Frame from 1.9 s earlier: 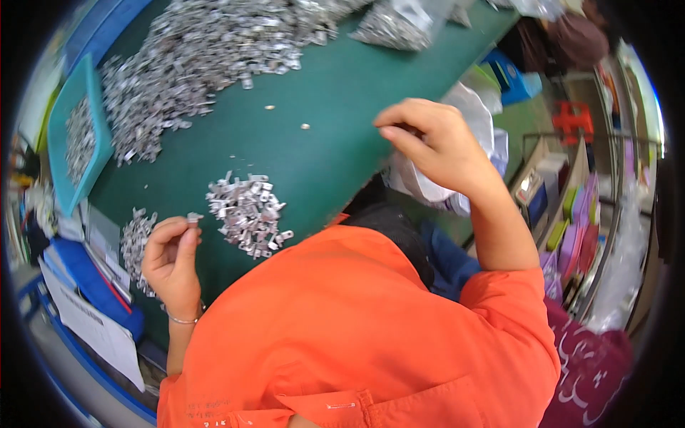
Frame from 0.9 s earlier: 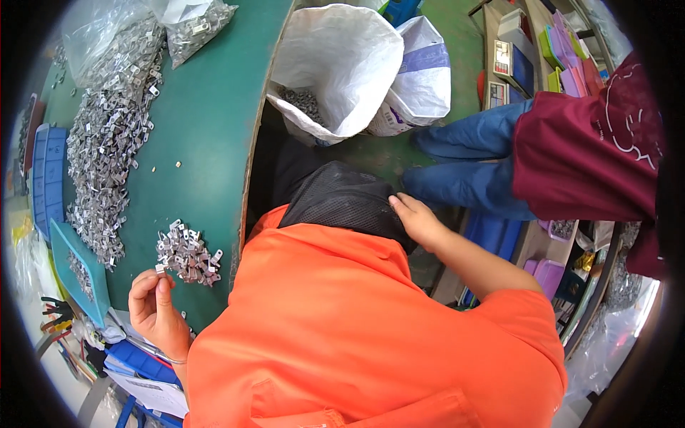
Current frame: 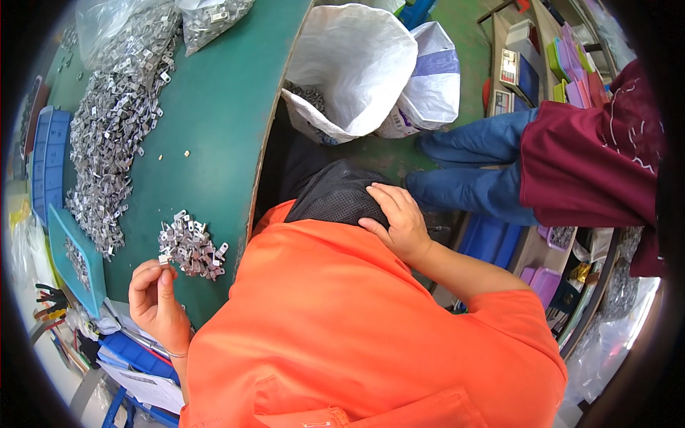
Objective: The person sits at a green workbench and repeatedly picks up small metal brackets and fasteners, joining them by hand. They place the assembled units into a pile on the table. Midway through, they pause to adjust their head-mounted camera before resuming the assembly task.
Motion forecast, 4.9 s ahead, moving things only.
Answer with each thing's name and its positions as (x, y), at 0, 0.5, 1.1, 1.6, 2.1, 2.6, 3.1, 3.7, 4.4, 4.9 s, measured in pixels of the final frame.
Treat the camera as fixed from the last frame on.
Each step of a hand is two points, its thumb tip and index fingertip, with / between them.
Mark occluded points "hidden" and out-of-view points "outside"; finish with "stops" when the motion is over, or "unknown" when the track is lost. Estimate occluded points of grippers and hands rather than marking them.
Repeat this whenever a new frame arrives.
small metal bracket: (164, 259) (163, 258) (162, 258) (163, 190) (160, 179) stops
black mesh zipper pouch: (342, 197) (342, 195) (348, 199) (347, 198) (343, 198) (359, 200) (371, 208) (363, 210) (349, 205) (351, 203)
right hand: (362, 220)/(372, 190) (363, 219)/(371, 189) (392, 204)/(388, 185) (388, 211)/(379, 193) (382, 214)/(378, 197) (418, 167)/(410, 170) (397, 207)/(380, 214) (407, 203)/(388, 194) (395, 200)/(378, 195) (393, 189)/(380, 190)

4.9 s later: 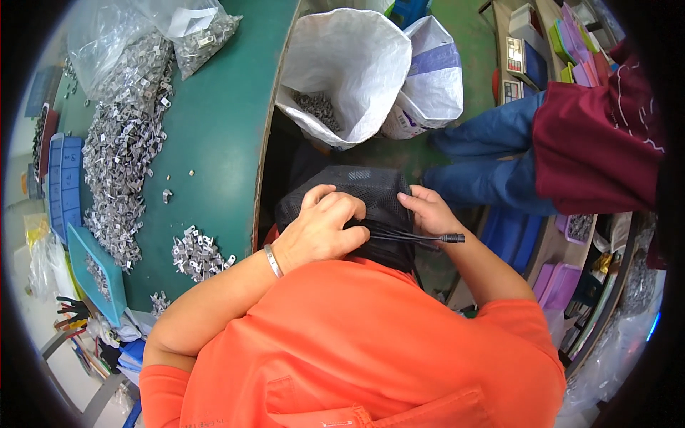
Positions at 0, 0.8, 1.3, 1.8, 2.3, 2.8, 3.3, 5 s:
black mesh zipper pouch: (359, 209) (351, 206) (358, 215) (361, 213) (356, 231) (352, 218) (355, 209) (366, 204)
left hand: (348, 247)/(361, 237) (361, 270)/(378, 255) (341, 204)/(318, 173) (342, 217)/(335, 186) (325, 264)/(318, 202) (334, 231)/(322, 188) (336, 200)/(325, 182) (335, 203)/(334, 168)
right hand: (399, 192)/(387, 194) (386, 186)/(369, 178) (397, 202)/(379, 176) (395, 203)/(368, 176) (389, 253)/(368, 184) (375, 214)/(350, 176) (357, 178)/(338, 176) (359, 159)/(341, 175)

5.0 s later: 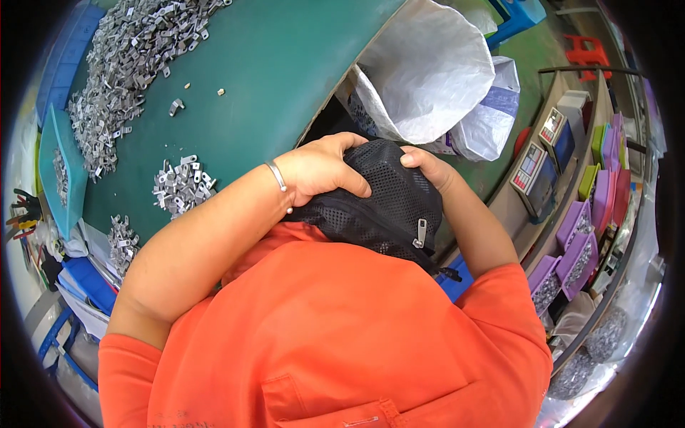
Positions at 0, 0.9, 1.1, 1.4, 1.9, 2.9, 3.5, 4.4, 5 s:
left hand: (366, 193)/(372, 154) (378, 170)/(370, 154) (376, 177)/(371, 155) (371, 183)/(371, 154) (372, 191)/(375, 155) (364, 213)/(381, 160) (363, 212)/(384, 159) (379, 189)/(363, 156) (368, 193)/(359, 155)
right hand: (401, 158)/(371, 163) (415, 165)/(369, 156) (414, 173)/(370, 154) (409, 165)/(368, 156) (407, 158)/(371, 155) (412, 156)/(378, 156) (411, 178)/(373, 160) (398, 157)/(377, 170) (408, 172)/(409, 184)

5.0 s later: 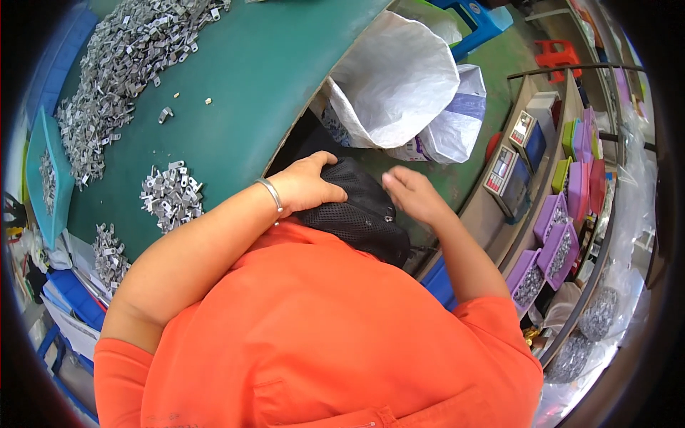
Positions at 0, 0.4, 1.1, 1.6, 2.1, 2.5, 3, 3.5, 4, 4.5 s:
black mesh zipper pouch: (355, 212) (351, 209) (337, 211) (355, 210) (363, 214) (357, 210) stops
left hand: (345, 197)/(335, 163) (338, 189)/(324, 160) (319, 207)/(313, 144) (320, 212)/(320, 203) (331, 223)/(337, 210) (341, 234)/(340, 228) (333, 226)/(331, 217) (334, 239)/(339, 226) (339, 232)/(346, 221) (338, 202)/(350, 185)
right hand: (382, 177)/(383, 189) (380, 203)/(385, 203) (312, 158)/(318, 155) (353, 194)/(347, 184) (349, 195)/(354, 191) (354, 196)/(355, 187) (307, 164)/(310, 160) (370, 210)/(375, 196) (387, 183)/(391, 181) (376, 175)/(380, 172)

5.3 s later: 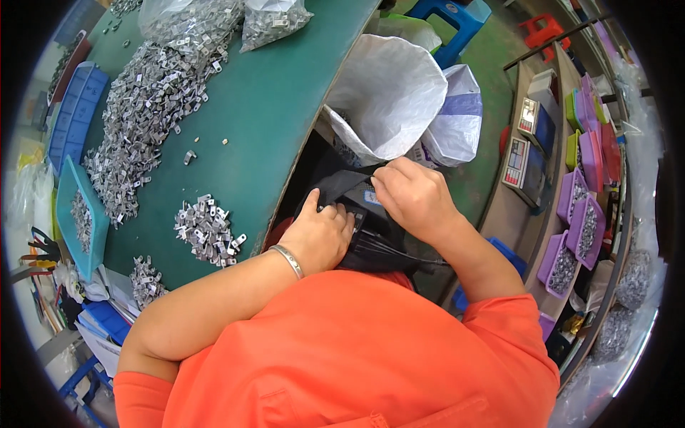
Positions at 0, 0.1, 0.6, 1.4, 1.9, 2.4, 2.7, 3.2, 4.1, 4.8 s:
left hand: (339, 235)/(348, 214) (341, 234)/(345, 215) (326, 229)/(326, 223) (341, 223)/(352, 206) (342, 238)/(353, 227) (337, 245)/(349, 233) stops
right hand: (379, 181)/(384, 177) (381, 181)/(384, 177) (381, 227)/(379, 208) (383, 235)/(377, 197) (388, 219)/(380, 197) (388, 205)/(379, 196) (369, 205)/(362, 194) (371, 199)/(361, 189) (374, 209)/(357, 201) (381, 230)/(355, 196)

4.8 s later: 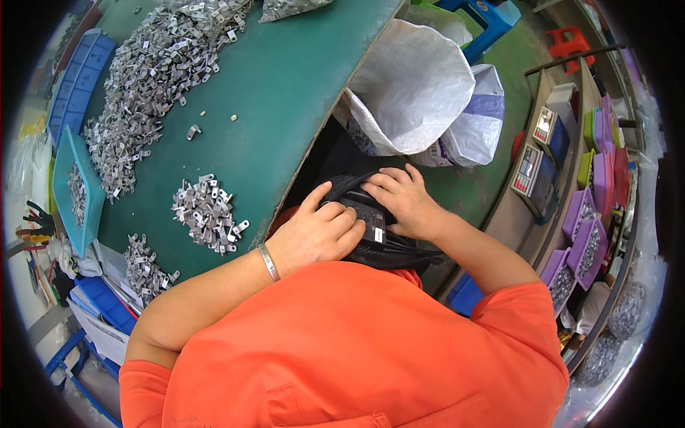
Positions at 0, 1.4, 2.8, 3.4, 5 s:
black mesh zipper pouch: (370, 221) (365, 218) (380, 221) (390, 227) (370, 215)
left hand: (344, 240)/(357, 223) (338, 242)/(355, 224) (357, 229)/(374, 217) (386, 204)/(381, 192) (320, 235)/(316, 220)
right hand: (389, 224)/(366, 187) (382, 218)/(373, 180) (410, 211)/(399, 199) (409, 207)/(405, 192) (376, 191)/(377, 186)

